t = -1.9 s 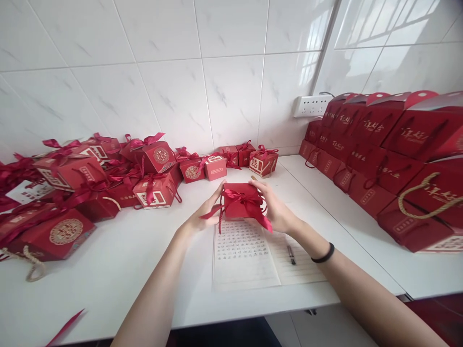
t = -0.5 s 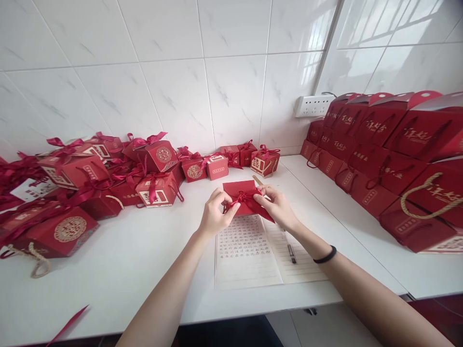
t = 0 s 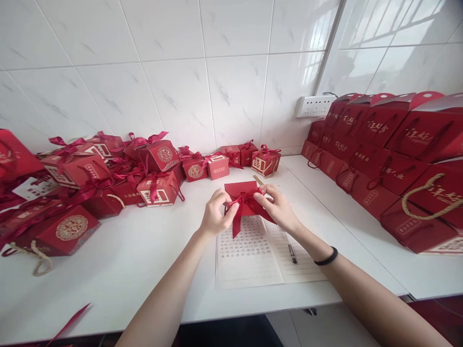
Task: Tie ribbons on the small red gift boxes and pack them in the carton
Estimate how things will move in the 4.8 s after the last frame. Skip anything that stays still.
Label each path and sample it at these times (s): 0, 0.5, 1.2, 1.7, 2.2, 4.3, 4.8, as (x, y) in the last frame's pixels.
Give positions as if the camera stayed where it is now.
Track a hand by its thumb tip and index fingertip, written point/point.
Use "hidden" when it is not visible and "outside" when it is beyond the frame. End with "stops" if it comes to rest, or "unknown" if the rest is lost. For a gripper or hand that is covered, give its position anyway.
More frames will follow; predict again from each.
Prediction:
left hand: (236, 202)/(227, 211) (232, 197)/(224, 211) (230, 199)/(222, 212) (230, 200)/(222, 212) (244, 208)/(238, 216) unknown
right hand: (255, 193)/(258, 199) (257, 193)/(262, 199) (258, 193)/(266, 199) (251, 225)/(252, 179) (250, 214)/(265, 172) unknown

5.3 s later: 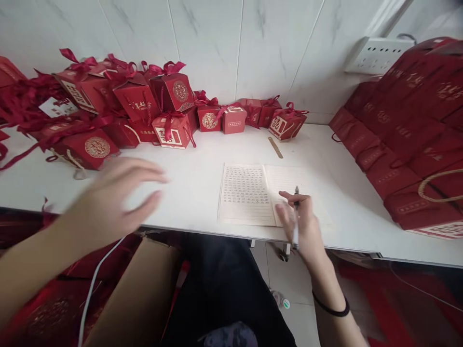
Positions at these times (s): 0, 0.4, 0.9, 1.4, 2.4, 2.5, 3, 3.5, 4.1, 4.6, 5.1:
clear pen with black grip: (296, 219) (305, 225) (291, 210) (290, 223) (292, 220) (291, 220) (293, 217) (293, 215) (309, 222) (297, 210) (289, 200)
open lined notebook: (269, 196) (279, 203) (279, 196) (275, 193) stops
right hand: (278, 206)/(288, 203) (285, 214)/(292, 210) (248, 195)/(253, 204) (250, 202)/(263, 216) (252, 204)/(263, 217) (252, 204)/(263, 218) (255, 207)/(265, 218) (257, 207)/(267, 218) (280, 201)/(286, 217) unknown

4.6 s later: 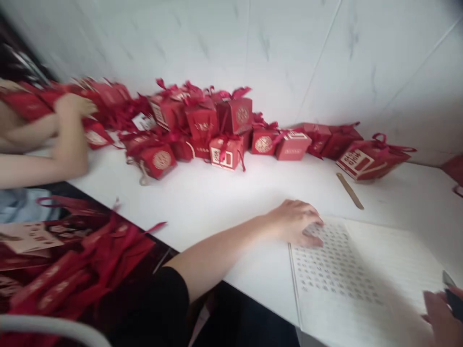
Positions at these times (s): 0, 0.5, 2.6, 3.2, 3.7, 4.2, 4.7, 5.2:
small red gift box with gold characters: (371, 161) (371, 161) (312, 193) (316, 197) (318, 201) (319, 202) (320, 201) (324, 204)
left hand: (325, 250)/(323, 229) (316, 246)/(317, 227) (305, 185)/(293, 164) (317, 200)/(300, 174) (323, 202)/(301, 176) (324, 204)/(304, 178) (324, 201)/(301, 177) (324, 202)/(300, 176)

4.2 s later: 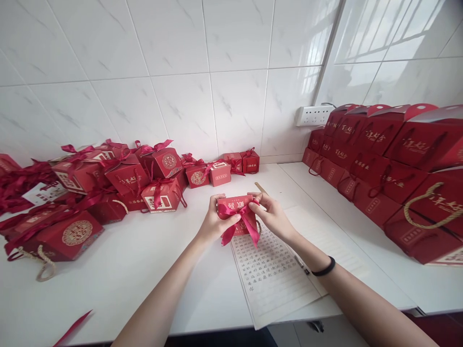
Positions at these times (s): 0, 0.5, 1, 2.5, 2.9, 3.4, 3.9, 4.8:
small red gift box with gold characters: (237, 214) (237, 213) (237, 214) (236, 214) (236, 212) (237, 211) (238, 212) (245, 198)
left hand: (239, 214)/(226, 199) (239, 211)/(224, 199) (240, 212)/(223, 199) (232, 207)/(215, 197) (220, 202)/(217, 214) (221, 202)/(218, 213) (220, 201)/(216, 212) (228, 209)/(228, 208)
right hand: (249, 201)/(256, 207) (256, 204)/(261, 210) (224, 248)/(235, 261) (247, 203)/(255, 212) (248, 201)/(256, 212) (251, 200)/(260, 211) (261, 195)/(259, 198) (248, 215)/(261, 180)

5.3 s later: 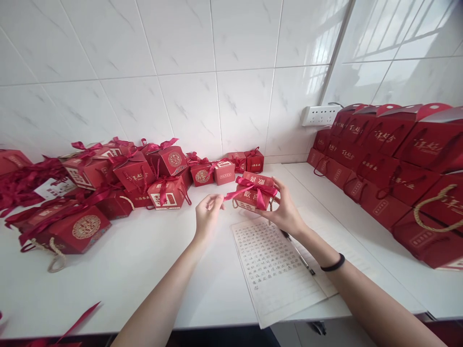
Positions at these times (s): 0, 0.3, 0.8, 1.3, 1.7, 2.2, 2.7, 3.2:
small red gift box with gold characters: (255, 193) (255, 192) (256, 191) (246, 200) stops
left hand: (223, 195)/(223, 201) (223, 195)/(224, 201) (223, 197)/(220, 205) (228, 196)/(227, 199) (230, 198)/(227, 200) (228, 201)/(226, 205) (223, 197)/(220, 200) (215, 194)/(217, 191)
right hand: (254, 210)/(270, 177) (255, 210)/(271, 178) (256, 209)/(272, 177) (253, 218)/(262, 183) stops

